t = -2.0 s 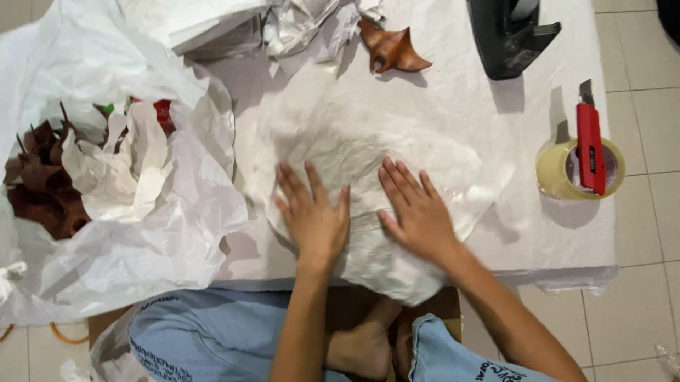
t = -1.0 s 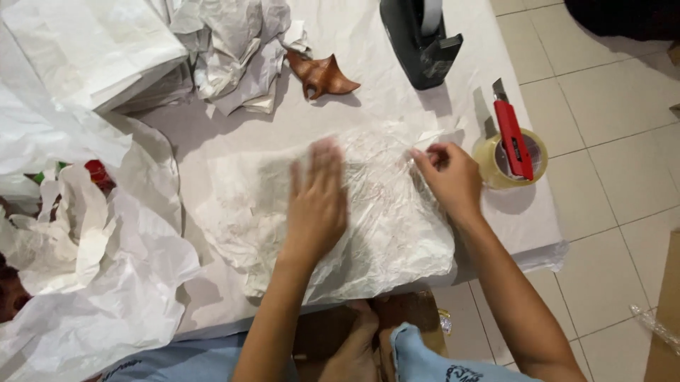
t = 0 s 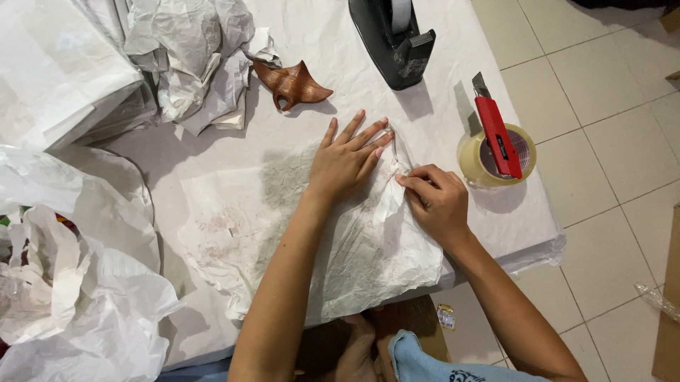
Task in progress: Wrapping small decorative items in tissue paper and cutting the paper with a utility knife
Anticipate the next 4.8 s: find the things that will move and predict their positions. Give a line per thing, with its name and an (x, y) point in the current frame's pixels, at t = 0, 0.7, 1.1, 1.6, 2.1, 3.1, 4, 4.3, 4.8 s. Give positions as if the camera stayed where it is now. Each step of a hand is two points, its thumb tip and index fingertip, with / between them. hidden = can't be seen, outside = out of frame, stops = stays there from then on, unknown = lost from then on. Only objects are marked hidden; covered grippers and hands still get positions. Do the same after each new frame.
crumpled white tissue paper sheet: (313, 233) (313, 225) (313, 225) (311, 224) (307, 223) (308, 232) (326, 230) (357, 240) (371, 238)
small strip of white tissue paper: (389, 196) (388, 210) (466, 218) (490, 183) (633, 217) hidden hidden hidden hidden
left hand: (380, 153)/(393, 134) (418, 150)/(377, 124) (418, 152)/(379, 123) (419, 146)/(410, 112) (426, 211)/(413, 159) (340, 200)/(325, 164) (312, 171)/(317, 143) (302, 184)/(302, 155) (283, 184)/(275, 193)
right hand: (407, 180)/(401, 183) (403, 192)/(400, 194) (444, 198)/(445, 195) (479, 188)/(485, 184) (623, 205)/(629, 213) (410, 204)/(420, 167) (366, 274)/(376, 242) (410, 228)/(423, 201) (456, 201)/(460, 199)

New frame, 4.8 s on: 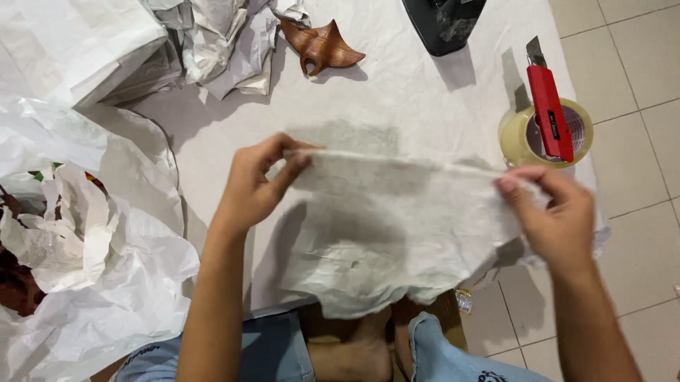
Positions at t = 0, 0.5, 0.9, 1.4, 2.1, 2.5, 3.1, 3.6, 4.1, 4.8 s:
crumpled white tissue paper sheet: (398, 218) (459, 106) (373, 174) (367, 165) (366, 158) (368, 156) (350, 175) (349, 160) stops
red utility knife: (549, 103) (549, 103) (549, 103) (549, 103) (549, 103) (549, 103) (549, 103) (534, 100) (487, 238) (450, 236)
left hand: (309, 154)/(300, 162) (269, 128)/(271, 129) (295, 234)/(300, 234) (283, 191)/(282, 194) (330, 165)/(324, 132) (355, 174)/(341, 135) (383, 201)/(350, 160) (420, 233)/(406, 185) (414, 228)/(406, 184) (431, 189)/(390, 141)
right hand: (497, 184)/(502, 182) (641, 142)/(623, 130) (465, 225)/(453, 226) (468, 149)/(468, 144) (386, 162)/(383, 127) (405, 158)/(421, 117) (457, 186)/(461, 167) (527, 120)/(545, 88) (502, 258)/(501, 228) (457, 245)/(461, 225)

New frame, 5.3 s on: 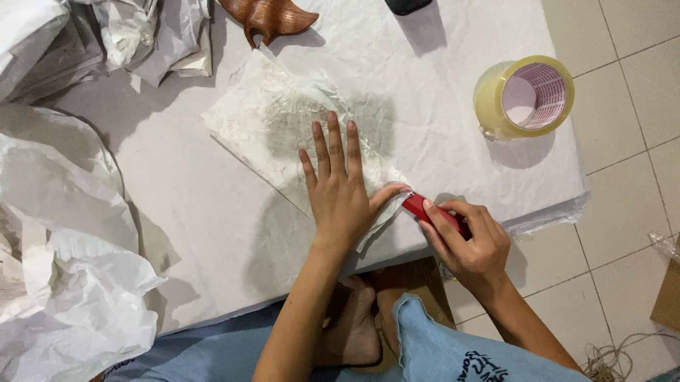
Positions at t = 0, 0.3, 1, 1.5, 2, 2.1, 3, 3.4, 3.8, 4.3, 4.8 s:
red utility knife: (425, 210) (438, 210) (430, 211) (427, 218) (420, 219) (422, 219) (415, 221) (414, 222) (409, 219) stops
left hand: (412, 191)/(349, 121) (414, 197)/(349, 121) (406, 213)/(353, 127) (395, 225)/(353, 134) (391, 231)/(352, 136) (392, 231)/(351, 136) (389, 235)/(349, 136) (389, 236)/(349, 136) (387, 237)/(349, 136) (387, 236)/(350, 136) (382, 207)/(346, 146)
right hand: (427, 219)/(430, 199) (437, 219)/(440, 197) (434, 220)/(431, 204) (429, 225)/(424, 210) (420, 224)/(415, 213) (421, 224)/(418, 211) (414, 229)/(412, 213) (414, 229)/(411, 212) (407, 226)/(404, 209) stops

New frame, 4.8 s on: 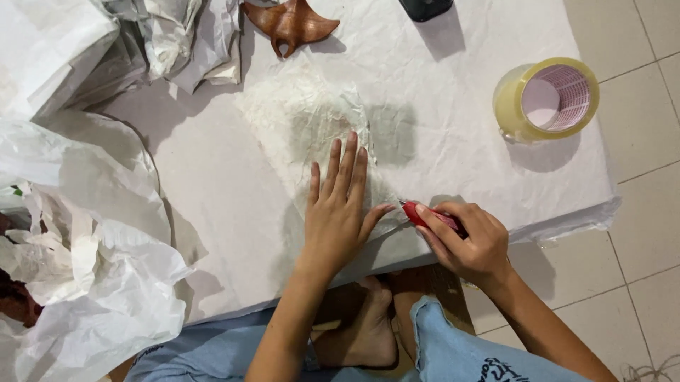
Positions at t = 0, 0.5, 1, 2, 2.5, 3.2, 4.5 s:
red utility knife: (425, 216) (412, 208) (412, 208) (403, 197) (401, 188) (395, 184) (385, 165)
left hand: (399, 207)/(364, 148) (402, 222)/(355, 146) (403, 224)/(354, 145) (401, 225)/(353, 146) (401, 225)/(353, 147) (383, 179)/(330, 118) (384, 187)/(328, 120)
right hand: (422, 223)/(422, 210) (408, 216)/(406, 204) (409, 215)/(407, 202) (397, 205)/(396, 192) (399, 196)/(397, 180) (387, 191)/(385, 175) (381, 176)/(380, 158)

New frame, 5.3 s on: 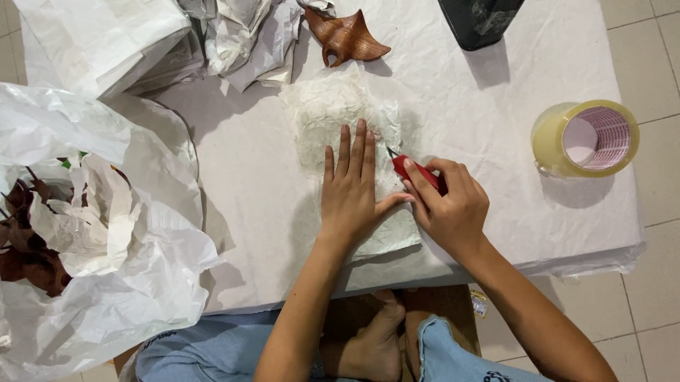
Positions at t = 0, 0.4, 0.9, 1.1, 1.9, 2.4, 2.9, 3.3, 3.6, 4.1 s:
red utility knife: (414, 172) (413, 167) (410, 164) (411, 165) (406, 150) (399, 143) (398, 135) (397, 136) (398, 132) (393, 129)
left hand: (417, 203)/(372, 132) (417, 205)/(371, 133) (407, 194)/(365, 134) (389, 159)/(353, 112) (394, 160)/(367, 113) (393, 160)/(369, 112) (390, 159)/(361, 111) (386, 140)/(354, 94) stops
right hand: (408, 181)/(406, 162) (404, 174)/(404, 157) (404, 171)/(401, 154) (403, 171)/(401, 156) (402, 157)/(400, 144) (394, 151)/(390, 134) (388, 143)/(389, 127) (388, 144)/(387, 129) (393, 142)/(392, 126) (384, 135)/(382, 120)

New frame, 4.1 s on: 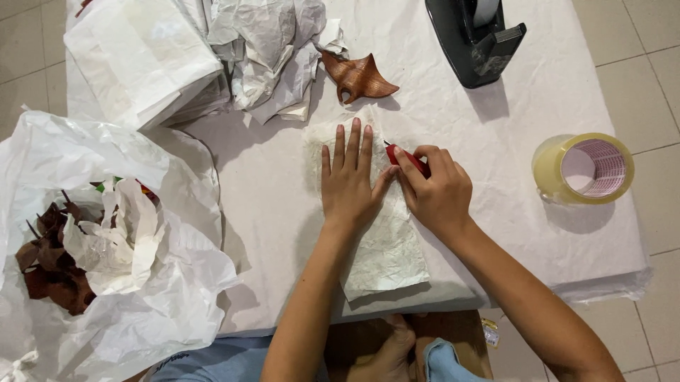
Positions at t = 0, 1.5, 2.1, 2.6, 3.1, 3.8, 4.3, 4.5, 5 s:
crumpled white tissue paper sheet: (368, 202) (373, 213) (384, 221) (385, 225) (386, 223) (393, 213) (352, 231) (361, 237) (352, 237)
red utility knife: (406, 160) (396, 140) (400, 135) (399, 137) (410, 134) (453, 137) (456, 148) stops
left hand: (399, 169)/(369, 128) (400, 172)/(372, 130) (372, 150)/(369, 130) (379, 150)/(369, 119) (394, 154)/(369, 120) (359, 143)/(364, 118) (293, 169)/(290, 126) (325, 252)/(284, 201) (343, 284)/(327, 244)
right hand: (398, 166)/(396, 153) (390, 152)/(394, 132) (403, 149)/(404, 132) (402, 149)/(404, 136) (413, 145)/(417, 131) (432, 162)/(439, 137) (357, 231)/(362, 195) (344, 237)/(358, 196) (394, 188)/(396, 163)

